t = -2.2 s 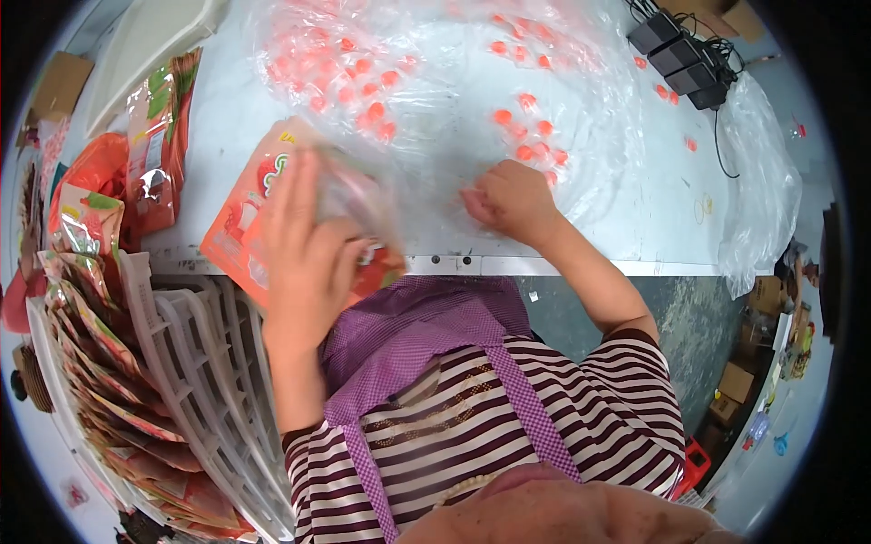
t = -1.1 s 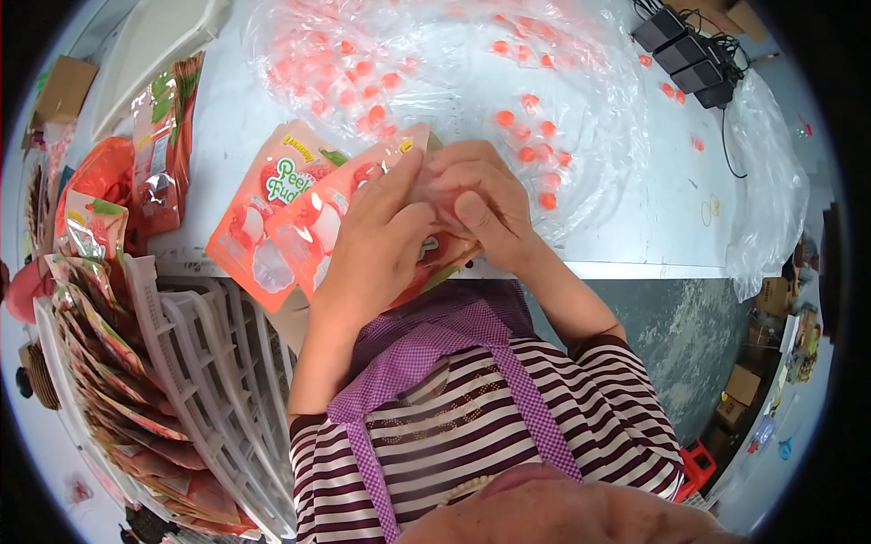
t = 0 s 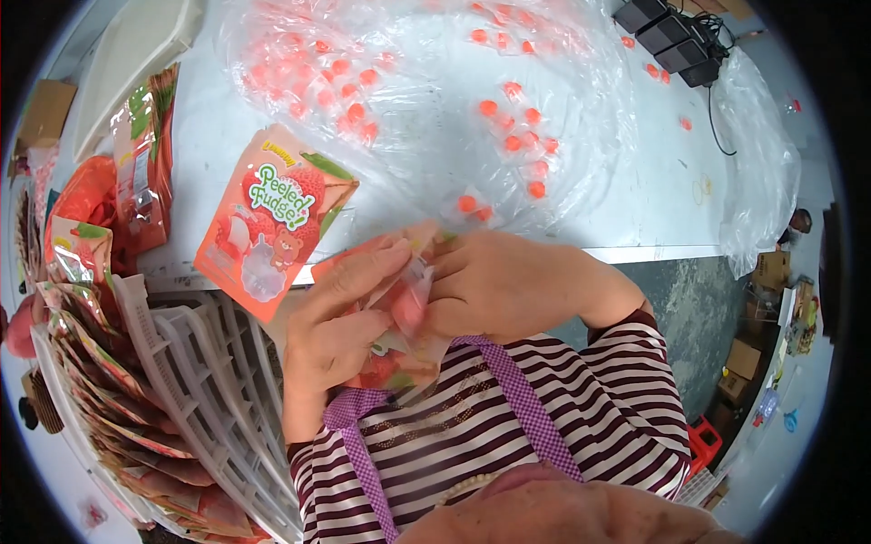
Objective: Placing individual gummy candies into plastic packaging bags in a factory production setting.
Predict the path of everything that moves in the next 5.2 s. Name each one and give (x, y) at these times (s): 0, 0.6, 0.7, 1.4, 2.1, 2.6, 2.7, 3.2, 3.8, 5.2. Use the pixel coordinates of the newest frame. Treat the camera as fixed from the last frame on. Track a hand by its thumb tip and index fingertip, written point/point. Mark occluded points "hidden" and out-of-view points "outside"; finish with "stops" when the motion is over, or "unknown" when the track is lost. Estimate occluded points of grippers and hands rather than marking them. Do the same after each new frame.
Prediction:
pink Peeled Fudge pouch: (384, 306) (356, 255) (357, 253) (389, 227) (382, 214) (359, 242) (362, 244) (361, 286) (360, 283) (325, 343)
handful of wrapped red gummies: (517, 128) (515, 130) (513, 138) (499, 204) (454, 173) (400, 217) hidden hidden hidden hidden
pair of wrapped red gummies: (474, 208) (474, 208) (474, 208) (474, 208) (474, 208) (474, 208) (474, 208) (474, 208) (453, 224) hidden
left hand: (383, 312)/(375, 321) (341, 284)/(341, 281) (337, 282)/(340, 285) (370, 257)/(360, 203) (413, 236)/(417, 229) (402, 237)/(397, 237) (403, 244)/(398, 245) (384, 302)/(376, 301) (353, 308)/(344, 307) (283, 389)/(299, 377)
right hand: (446, 325)/(440, 324) (514, 166)/(513, 112) (503, 162)/(496, 106) (493, 203)/(501, 184) (500, 156)/(462, 122) (426, 217)/(421, 211) (424, 240)/(421, 228) (398, 363)/(372, 305) (470, 229)/(453, 214) (363, 289)/(313, 229)

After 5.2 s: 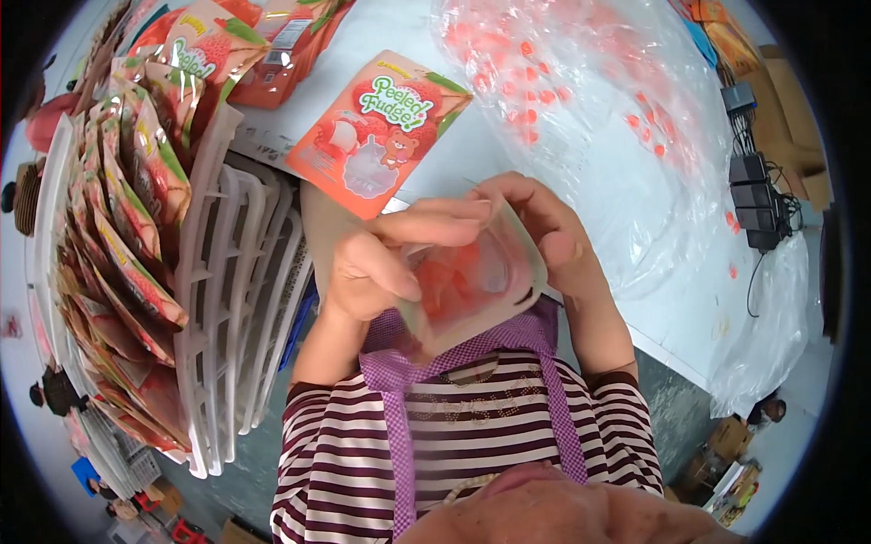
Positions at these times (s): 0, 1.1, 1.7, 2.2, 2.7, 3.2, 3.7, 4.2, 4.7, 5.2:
pink Peeled Fudge pouch: (467, 276) (394, 224) (403, 242) (445, 301) (450, 309) (424, 306) (227, 347) (46, 385) hidden hidden
left hand: (397, 300)/(414, 297) (330, 240)/(327, 233) (368, 264)/(357, 249) (420, 350)/(414, 312) (434, 328)/(417, 333) (407, 351)/(392, 340) (259, 401)/(254, 381) (64, 401)/(62, 397) (87, 409)/(85, 396) (397, 269)/(375, 206)
right hand: (552, 245)/(483, 180) (458, 164)/(465, 171) (459, 190)/(470, 175) (490, 263)/(489, 262) (473, 274)/(464, 279) (471, 261)/(472, 257) (492, 211)/(478, 180) (442, 208)/(435, 196) (459, 183)/(455, 172) (424, 196)/(419, 174)

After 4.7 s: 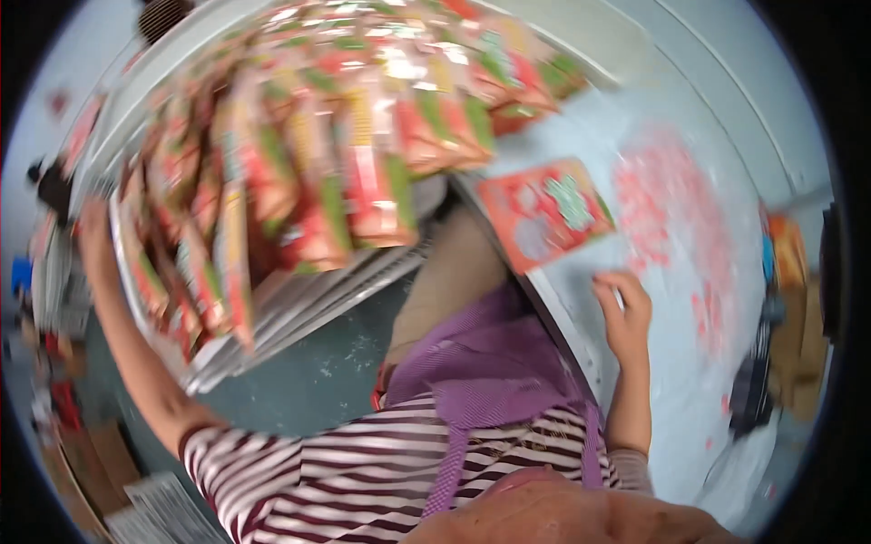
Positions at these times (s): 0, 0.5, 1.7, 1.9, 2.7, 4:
pink Peeled Fudge pouch: (544, 211) (553, 224) (550, 241) (550, 241) (560, 241) (556, 250)
clear plastic bag of gummies: (676, 224) (676, 224) (676, 224) (676, 224) (676, 224) (680, 246)
left hand: (94, 212)/(100, 200) (529, 321)/(544, 268) (568, 302)/(561, 271) (568, 296)/(559, 273) (537, 302)/(575, 307) (558, 234)/(554, 231)
right hand: (598, 289)/(599, 281) (554, 283)/(561, 265) (577, 268)/(576, 282) (569, 273)/(570, 283) (563, 285)/(561, 270) (694, 297)/(693, 305)

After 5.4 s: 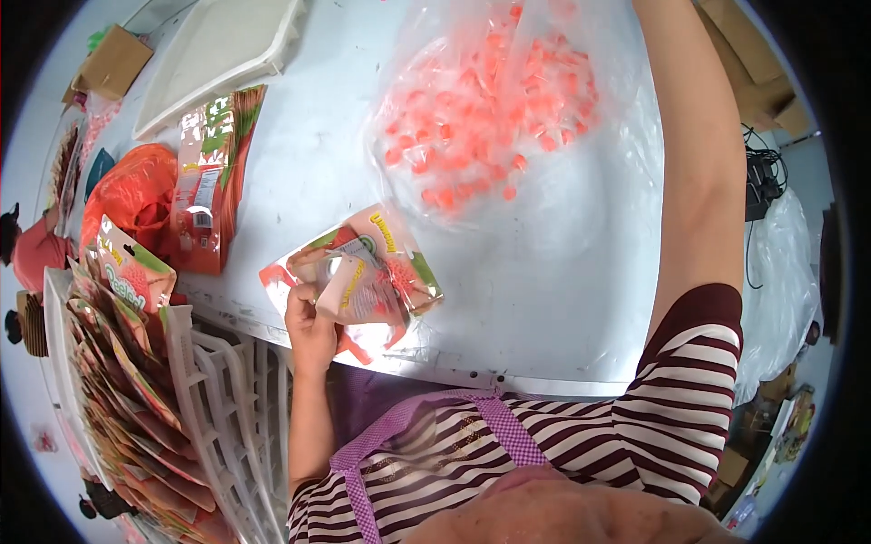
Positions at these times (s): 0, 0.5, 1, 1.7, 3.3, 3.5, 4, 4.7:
handful of wrapped red gummies: hidden hidden hidden (527, 270) (510, 294) stops

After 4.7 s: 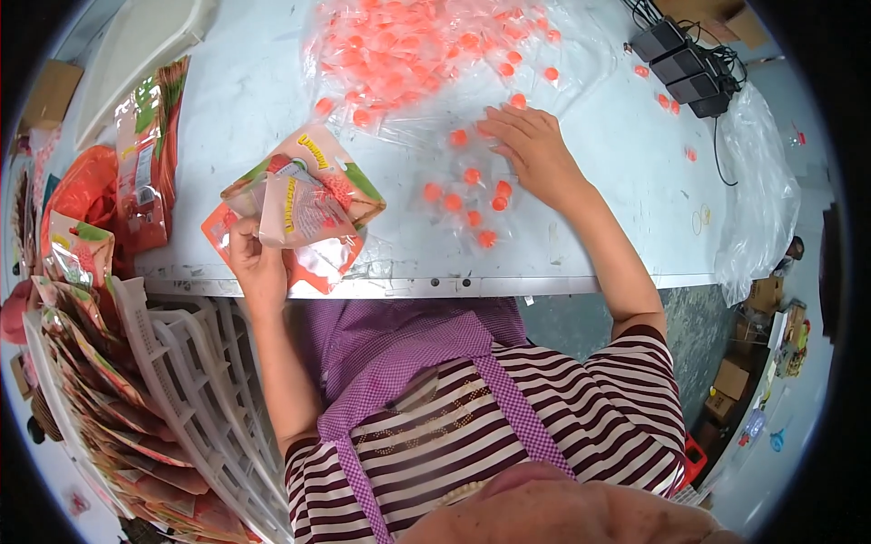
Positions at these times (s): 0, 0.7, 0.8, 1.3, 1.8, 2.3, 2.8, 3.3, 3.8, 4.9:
handful of wrapped red gummies: (460, 194) (460, 194) (460, 194) (460, 194) (460, 194) (460, 194) (460, 194) (460, 194) (460, 194) (402, 178)
right hand: (503, 147)/(484, 127) (505, 127)/(491, 112) (510, 125)/(496, 109) (525, 90)/(519, 71) (513, 105)/(505, 92) (459, 144)/(451, 129) (394, 151)/(372, 129) (384, 150)/(370, 128) (377, 141)/(355, 116) (412, 185)/(386, 158)

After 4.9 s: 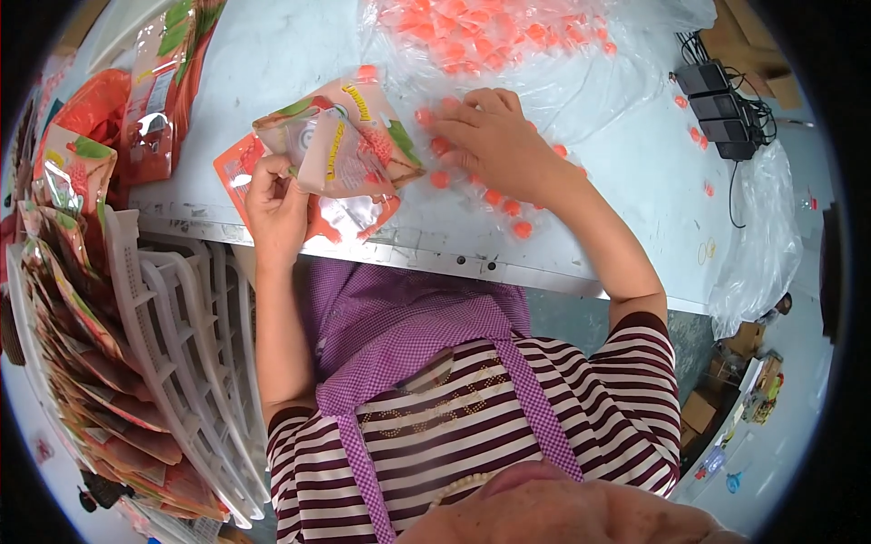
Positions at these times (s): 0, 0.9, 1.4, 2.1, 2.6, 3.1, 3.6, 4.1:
pink Peeled Fudge pouch: (335, 163) (334, 172) (354, 172) (362, 179) (391, 180) (393, 183) (405, 208) (406, 184)
handful of wrapped red gummies: (446, 150) (440, 171) (442, 185) (521, 138) (504, 118) (463, 144) hidden hidden
small cluster of wrapped red gummies: hidden (573, 166) (573, 166) (573, 166) (573, 166) (573, 166) (573, 166) (509, 167)
left hand: (306, 170)/(292, 170) (293, 184)/(286, 178) (361, 199)/(353, 172) (411, 191)/(407, 169) (444, 176)/(444, 159) (439, 167)/(438, 152) (430, 179)/(425, 174) (399, 168)/(385, 160)
right hand: (451, 159)/(430, 126) (426, 194)/(424, 148) (442, 214)/(432, 160) (507, 115)/(514, 138) (510, 90)/(505, 102) (482, 143)/(469, 121) (437, 287)/(424, 198) (508, 196)/(511, 139)

